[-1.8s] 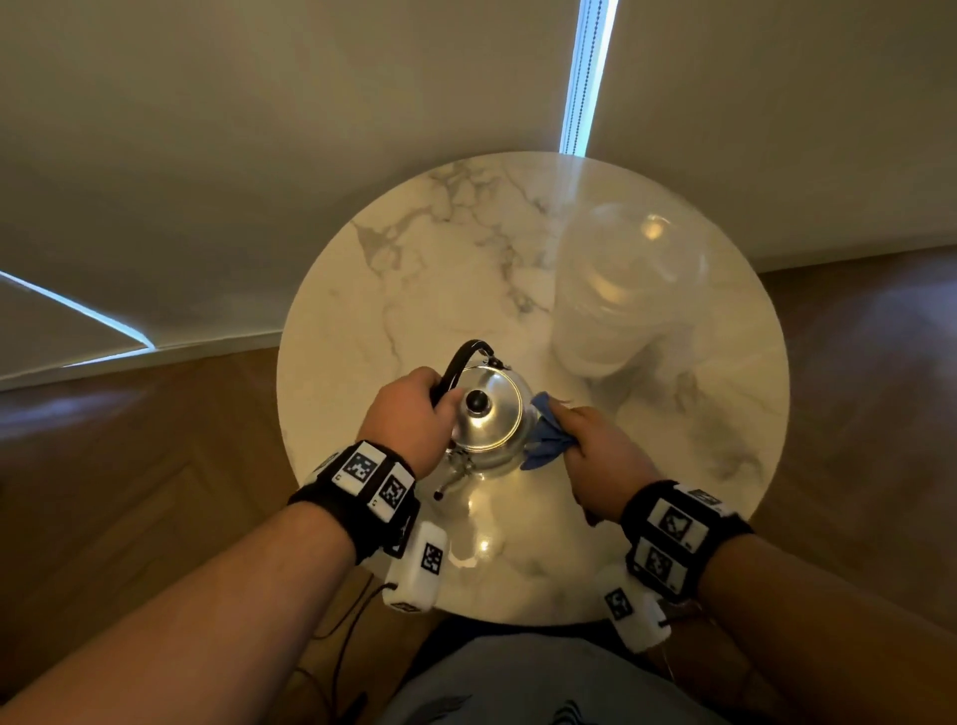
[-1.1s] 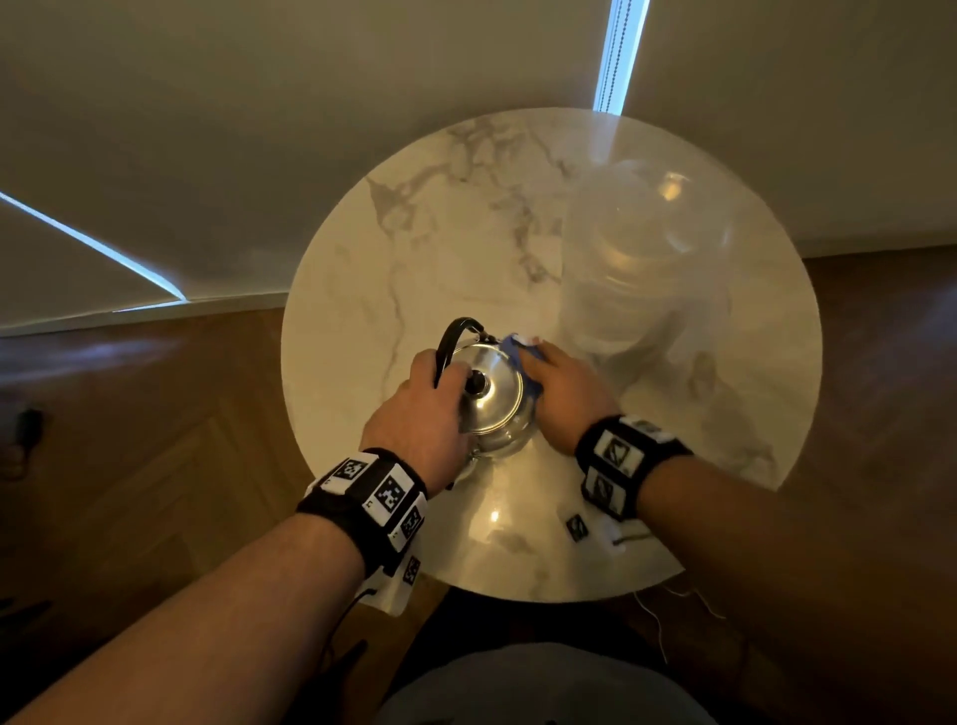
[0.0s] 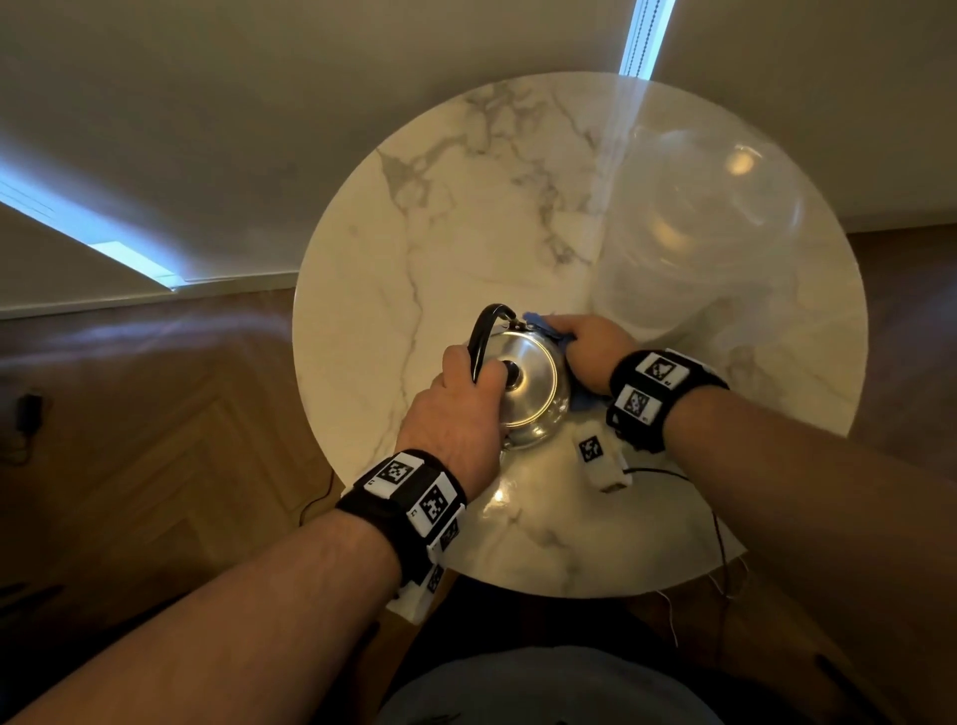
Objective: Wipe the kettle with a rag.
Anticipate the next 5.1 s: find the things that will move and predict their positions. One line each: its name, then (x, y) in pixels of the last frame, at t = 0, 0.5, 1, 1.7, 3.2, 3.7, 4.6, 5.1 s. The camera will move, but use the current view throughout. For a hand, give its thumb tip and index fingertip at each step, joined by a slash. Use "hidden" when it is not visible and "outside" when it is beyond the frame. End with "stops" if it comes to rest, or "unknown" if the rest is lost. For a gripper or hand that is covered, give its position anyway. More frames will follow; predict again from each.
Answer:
metal kettle with black handle: (522, 383) (524, 380) (520, 379) (519, 382) (509, 425) (499, 431) (485, 422) (484, 422)
blue rag: (544, 329) (555, 433) (520, 461) (557, 448) (666, 471) (637, 464) (487, 349) (476, 347)
left hand: (496, 421)/(496, 370) (493, 424)/(493, 375) (495, 420)/(493, 374) (493, 420)/(493, 372) (503, 405)/(511, 388) (464, 413)/(503, 427) (465, 424)/(451, 389) (469, 424)/(454, 393)
right hand: (559, 340)/(526, 320) (552, 437)/(551, 425) (521, 465)/(523, 454) (574, 413)/(554, 423) (655, 470)/(665, 406) (638, 452)/(611, 419) (504, 385)/(478, 362) (509, 372)/(469, 359)

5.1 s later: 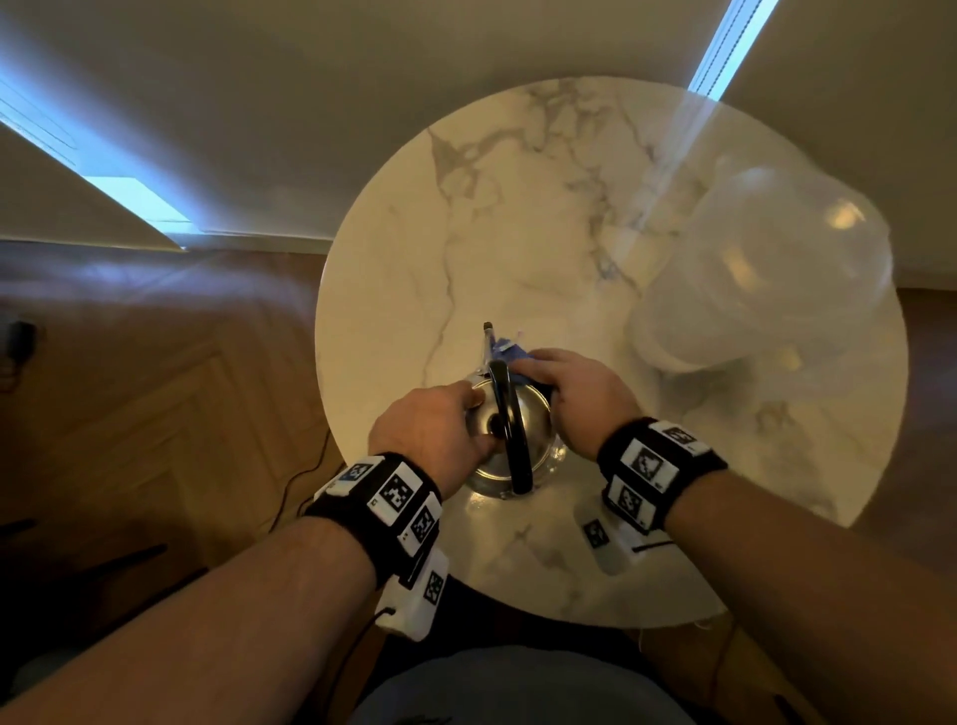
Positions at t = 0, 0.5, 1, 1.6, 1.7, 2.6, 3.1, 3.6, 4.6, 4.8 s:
metal kettle with black handle: (511, 433) (512, 429) (503, 426) (506, 423) (504, 423) (514, 435) (522, 400) (540, 296) (549, 292) (549, 292)
blue rag: (514, 356) (564, 397) (575, 444) (571, 487) (573, 441) (631, 488) (639, 444) (635, 433) (771, 548) (789, 490)
left hand: (496, 434)/(484, 399) (490, 435)/(483, 404) (491, 429)/(485, 400) (491, 429)/(482, 406) (489, 430)/(482, 403) (488, 427)/(523, 409) (522, 378)/(526, 364) (559, 245)/(555, 239) (742, 474)/(741, 485) (777, 440)/(759, 433)
right hand: (547, 387)/(504, 367) (569, 394)/(533, 363) (571, 455)/(551, 433) (578, 463)/(574, 435) (583, 425)/(569, 402) (613, 463)/(617, 446) (646, 406)/(636, 405) (655, 382)/(648, 355) (798, 603)/(814, 503) (802, 550)/(828, 491)

